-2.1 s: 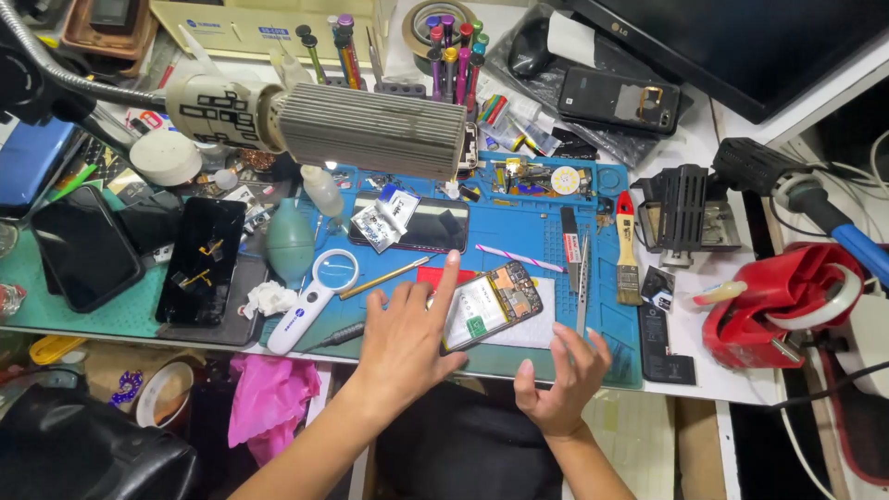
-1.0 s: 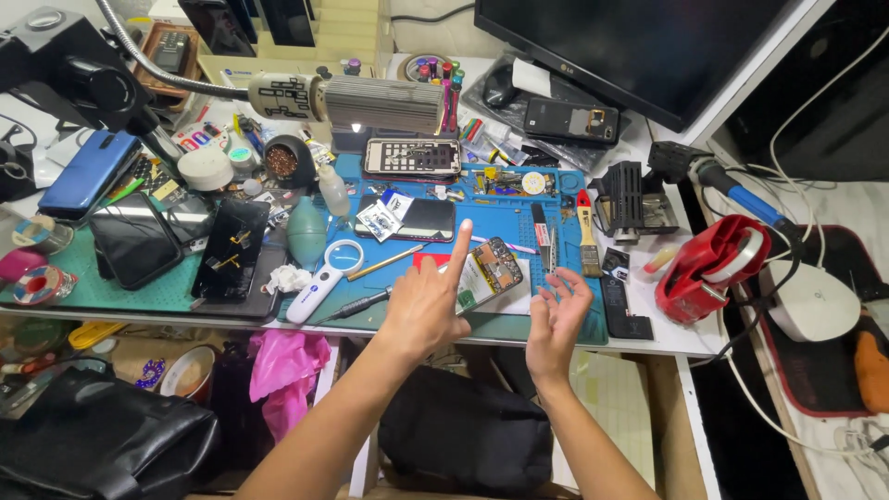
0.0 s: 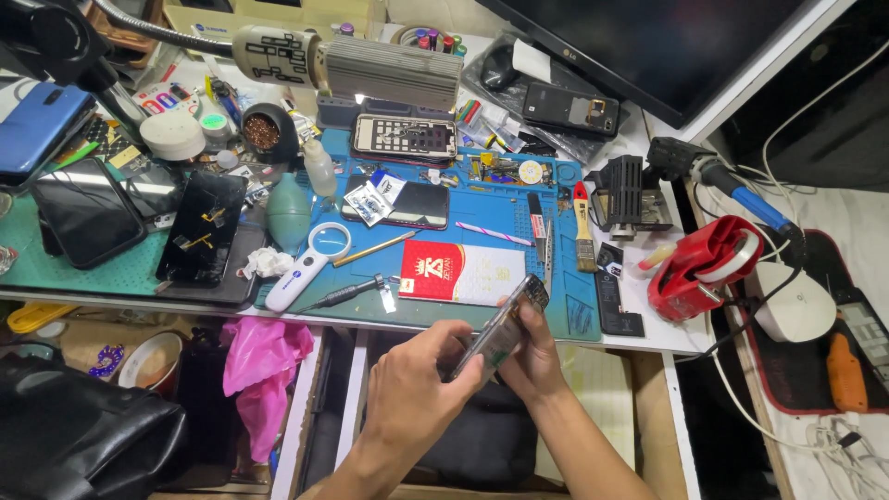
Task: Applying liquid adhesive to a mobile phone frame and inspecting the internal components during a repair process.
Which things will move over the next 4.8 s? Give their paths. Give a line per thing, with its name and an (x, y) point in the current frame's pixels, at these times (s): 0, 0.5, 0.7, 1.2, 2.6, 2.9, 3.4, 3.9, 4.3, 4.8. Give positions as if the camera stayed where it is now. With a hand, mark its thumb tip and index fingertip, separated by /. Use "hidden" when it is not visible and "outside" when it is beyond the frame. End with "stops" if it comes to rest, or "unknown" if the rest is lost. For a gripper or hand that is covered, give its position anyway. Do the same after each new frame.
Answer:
opened smartphone with exposed battery: (499, 335) (502, 349) (490, 348) (479, 367) (494, 352) (484, 337) (504, 323) (502, 323) (514, 310) (515, 317)
left hand: (479, 360)/(471, 338) (481, 383)/(471, 387) (474, 376)/(454, 386) (465, 396)/(447, 404) (486, 390)/(472, 390) (473, 373)/(455, 375) (345, 242)/(343, 229) (487, 138)/(500, 132) (518, 125)/(510, 108) (501, 60)/(514, 54)
right hand: (522, 305)/(504, 303) (527, 322)/(516, 312) (504, 317)/(484, 318) (489, 331)/(474, 323) (511, 331)/(498, 326) (501, 319)/(491, 317) (527, 292)/(513, 281) (526, 290)/(495, 263) (529, 279)/(493, 260) (535, 286)/(499, 261)

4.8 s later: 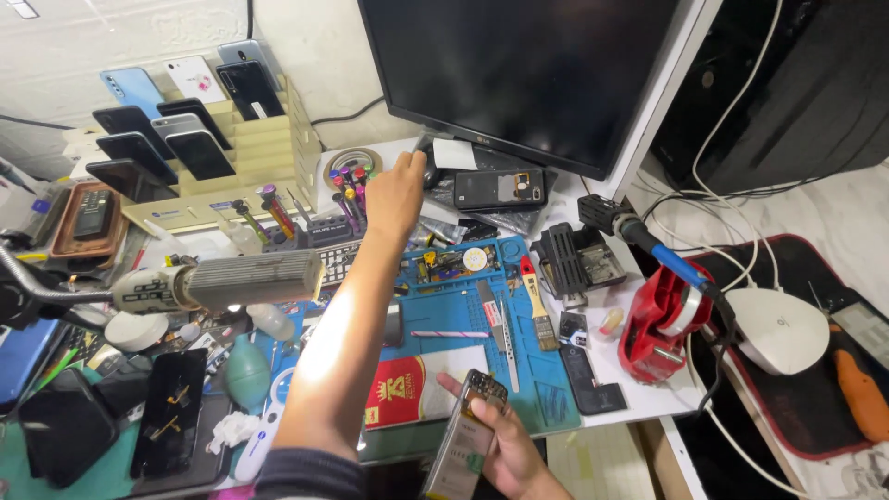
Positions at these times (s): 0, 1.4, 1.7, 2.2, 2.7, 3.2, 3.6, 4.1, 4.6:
opened smartphone with exposed battery: (465, 439) (465, 451) (455, 467) (473, 451) (468, 449) (463, 448) (449, 458) (448, 461) (456, 495)
white and red glue tube: hidden (435, 435) (434, 443) (442, 433) (444, 430) (441, 430) (429, 441) (424, 441) (430, 458)
left hand: (405, 180)/(413, 173) (406, 469)/(399, 460) (405, 468)/(410, 484) (412, 474)/(398, 487) (404, 460)/(400, 454) (404, 463)/(399, 473) (320, 425)/(317, 429) (330, 403)/(329, 389) (423, 481)/(435, 431)
right hand: (474, 404)/(444, 376) (476, 415)/(457, 387) (465, 432)/(444, 417) (483, 408)/(467, 382) (479, 414)/(463, 389) (478, 410)/(467, 387) (457, 422)/(444, 401) (450, 427)/(442, 408) (460, 450)/(424, 413)

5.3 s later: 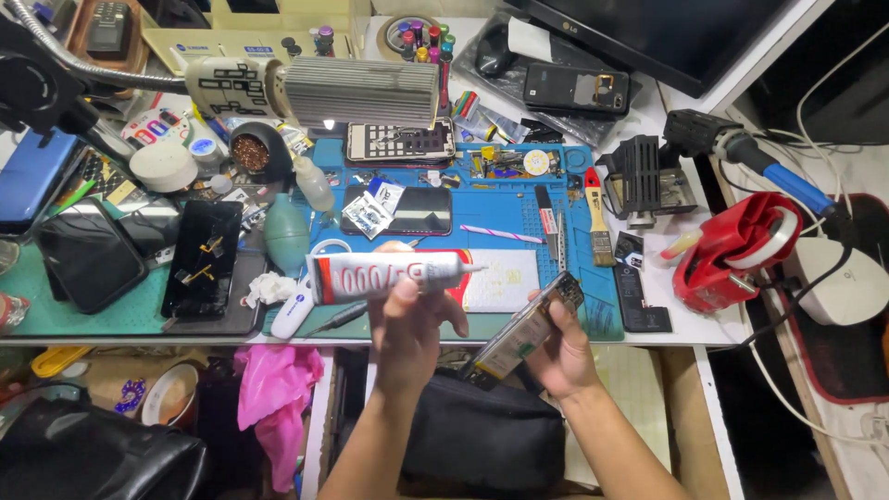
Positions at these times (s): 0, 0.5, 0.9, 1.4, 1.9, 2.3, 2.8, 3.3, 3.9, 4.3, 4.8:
opened smartphone with exposed battery: (524, 332) (529, 336) (530, 335) (534, 337) (533, 336) (533, 336) (532, 336) (533, 337) (532, 340) (527, 334) (526, 355)
white and red glue tube: (388, 274) (431, 346) (438, 348) (441, 347) (442, 350) (441, 350) (441, 351) (440, 350) (428, 342) (430, 310) (167, 404)
left hand: (402, 281)/(412, 249) (475, 331)/(471, 313) (481, 333)/(478, 319) (483, 331)/(478, 317) (482, 334)/(479, 320) (480, 332)/(479, 320) (480, 332)/(479, 320) (478, 331)/(477, 321) (469, 328)/(476, 319) (417, 312)/(458, 301) (119, 419)/(198, 389)
right hand: (553, 308)/(543, 298) (547, 318)/(541, 306) (544, 321)/(537, 310) (544, 323)/(537, 310) (544, 323)/(538, 309) (545, 322)/(538, 310) (543, 322)/(536, 311) (545, 322)/(539, 308) (545, 324)/(538, 310) (535, 322)/(515, 321) (551, 321)/(540, 311)

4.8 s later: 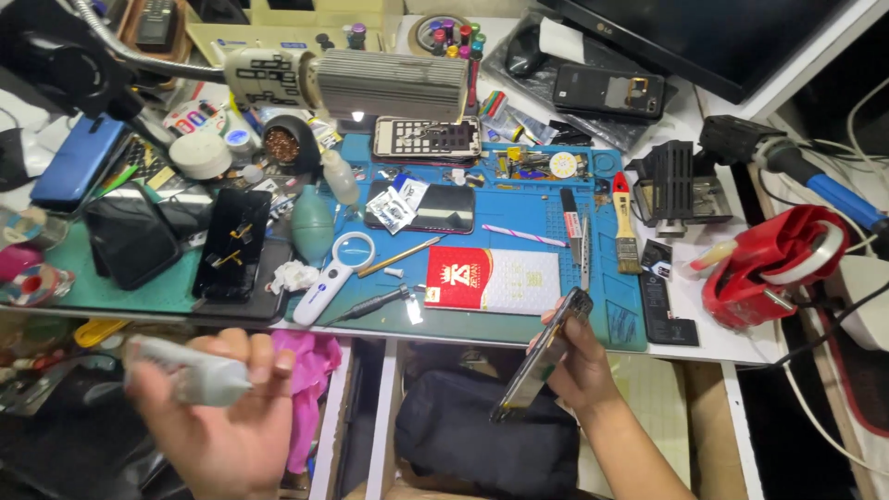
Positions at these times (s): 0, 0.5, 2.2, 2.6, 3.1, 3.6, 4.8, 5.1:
opened smartphone with exposed battery: (542, 356) (519, 386) (523, 344) (521, 335) (516, 347) stops
white and red glue tube: (192, 372) (411, 318) (508, 302) (515, 293) (510, 302) stops
small white glue cap: (393, 272) (393, 272) hidden (419, 304) (442, 319) stops
left hand: (148, 382)/(220, 361) (415, 379)/(407, 338) (391, 230)/(392, 255) (421, 321)/(417, 309) (446, 329)/(433, 312) stops
right hand: (569, 323)/(558, 312) (529, 344)/(518, 342) (547, 309)/(520, 279) (547, 294)/(516, 270) (543, 304)/(524, 281) (543, 307)/(530, 281) (542, 308)/(512, 283) (542, 307)/(514, 284)

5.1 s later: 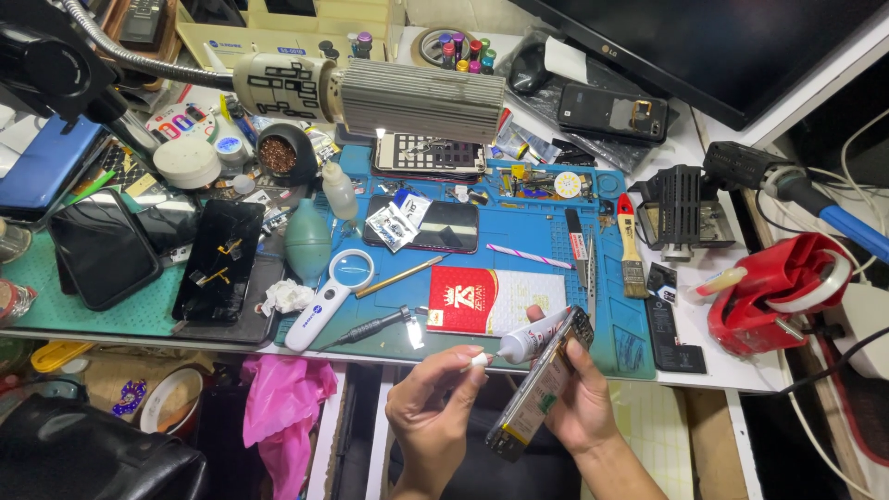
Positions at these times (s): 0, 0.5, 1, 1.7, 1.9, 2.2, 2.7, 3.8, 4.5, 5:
left hand: (481, 371)/(470, 358) (474, 363)/(466, 353) (473, 361)/(467, 350) (470, 359)/(466, 347) (468, 357)/(464, 352) (476, 365)/(472, 357) stops
right hand: (569, 342)/(535, 314) (572, 346)/(541, 308) (569, 343)/(545, 309) (568, 344)/(550, 312) (566, 346)/(548, 315) (566, 345)/(544, 313) (576, 342)/(544, 311) (574, 345)/(549, 313) (574, 345)/(546, 312) (576, 348)/(554, 321)

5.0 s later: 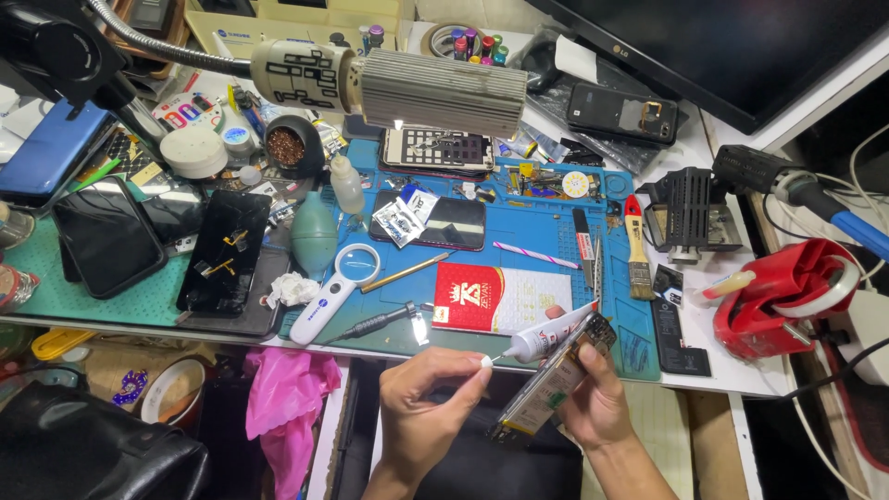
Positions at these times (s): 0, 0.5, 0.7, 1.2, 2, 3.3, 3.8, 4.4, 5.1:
opened smartphone with exposed battery: (551, 381) (542, 384) (542, 379) (548, 383) (564, 380) (575, 364) (573, 378) (570, 394) (592, 373)
white and red glue tube: (549, 335) (541, 339) (538, 338) (544, 341) (547, 339) hidden hidden (551, 339) (588, 127)
left hand: (487, 369)/(481, 370) (483, 371)/(485, 365) (458, 344)/(465, 347) (491, 354)/(479, 368) (504, 359)/(484, 326) unknown
right hand: (584, 348)/(562, 321) (557, 363)/(539, 323) (564, 354)/(544, 318) (566, 354)/(546, 320) (586, 353)/(561, 319) (582, 351)/(557, 316) unknown

